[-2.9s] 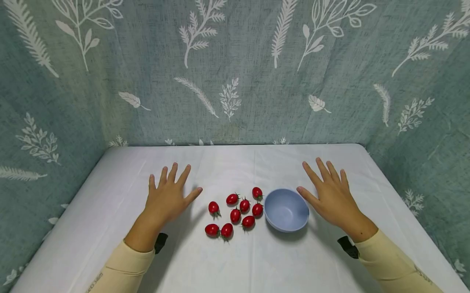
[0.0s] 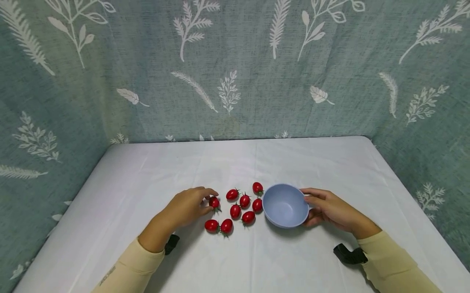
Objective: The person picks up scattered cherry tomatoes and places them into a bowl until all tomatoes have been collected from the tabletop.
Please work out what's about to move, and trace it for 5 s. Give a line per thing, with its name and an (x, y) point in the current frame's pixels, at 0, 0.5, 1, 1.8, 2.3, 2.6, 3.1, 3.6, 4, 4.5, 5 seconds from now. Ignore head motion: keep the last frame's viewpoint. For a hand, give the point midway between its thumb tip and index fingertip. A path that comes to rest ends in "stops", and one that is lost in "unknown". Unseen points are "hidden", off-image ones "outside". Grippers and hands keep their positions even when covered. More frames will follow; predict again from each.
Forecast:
red cherry tomato: (214, 203) (214, 204) (216, 202) (227, 195) (242, 194) (251, 194) (268, 198) (277, 201) (280, 203) (281, 206) (281, 208)
left hand: (209, 203) (209, 205) (211, 204) (222, 197) (236, 195) (246, 195) (262, 199) (272, 203) (275, 204) stops

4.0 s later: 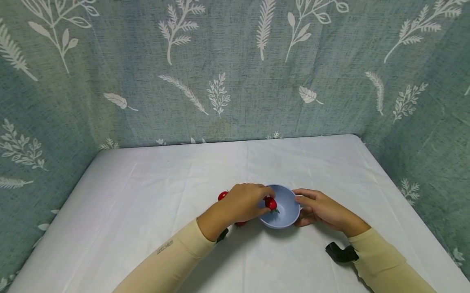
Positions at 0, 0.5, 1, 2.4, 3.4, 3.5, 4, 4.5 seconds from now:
left hand: (266, 205) (268, 207) (267, 208) (242, 192) (219, 195) stops

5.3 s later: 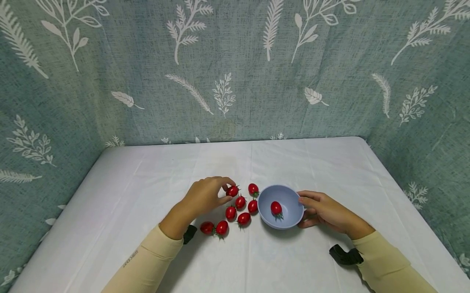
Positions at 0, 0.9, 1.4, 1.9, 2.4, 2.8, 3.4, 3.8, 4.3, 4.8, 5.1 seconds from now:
red cherry tomato: (232, 191) (245, 192) (259, 194) (269, 197) (271, 200) (273, 202) (273, 203) (272, 203) (273, 210) stops
left hand: (228, 194) (240, 193) (253, 195) (263, 198) (267, 202) (269, 203) (268, 204) (267, 204) (266, 206) (260, 199) (248, 195)

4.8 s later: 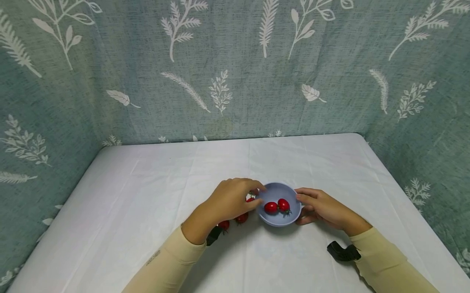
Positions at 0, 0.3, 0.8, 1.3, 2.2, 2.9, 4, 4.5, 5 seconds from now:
red cherry tomato: (205, 227) (205, 227) (205, 227) (205, 227) (204, 227) (204, 227) (216, 210) (236, 201) (253, 197)
left hand: (257, 197) (245, 194) (220, 196) (204, 212) (200, 228) (201, 229) (213, 213) (232, 204) (249, 200)

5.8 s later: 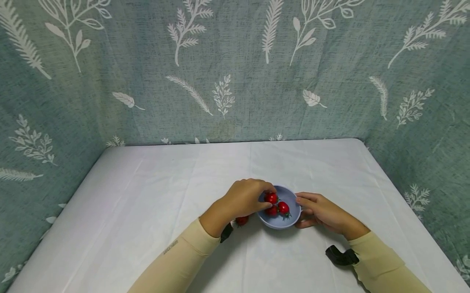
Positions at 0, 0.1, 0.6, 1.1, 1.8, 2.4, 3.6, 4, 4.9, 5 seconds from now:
red cherry tomato: (222, 225) (222, 225) (222, 225) (222, 225) (222, 225) (222, 225) (219, 224) (220, 224) (226, 216) (228, 215)
left hand: (268, 200) (268, 199) (269, 200) (269, 202) (262, 198) (236, 195) (214, 224) (214, 224) (220, 218) (222, 216)

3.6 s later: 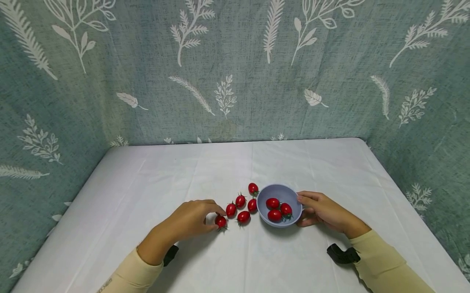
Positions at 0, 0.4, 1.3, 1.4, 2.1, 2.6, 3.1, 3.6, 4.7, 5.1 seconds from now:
red cherry tomato: (221, 221) (222, 221) (227, 214) (230, 213) (252, 203) (265, 203) (271, 204) (271, 205) (267, 207) (267, 207)
left hand: (216, 222) (216, 222) (222, 216) (224, 215) (246, 205) (259, 204) (265, 205) (266, 206) (260, 201) (246, 198)

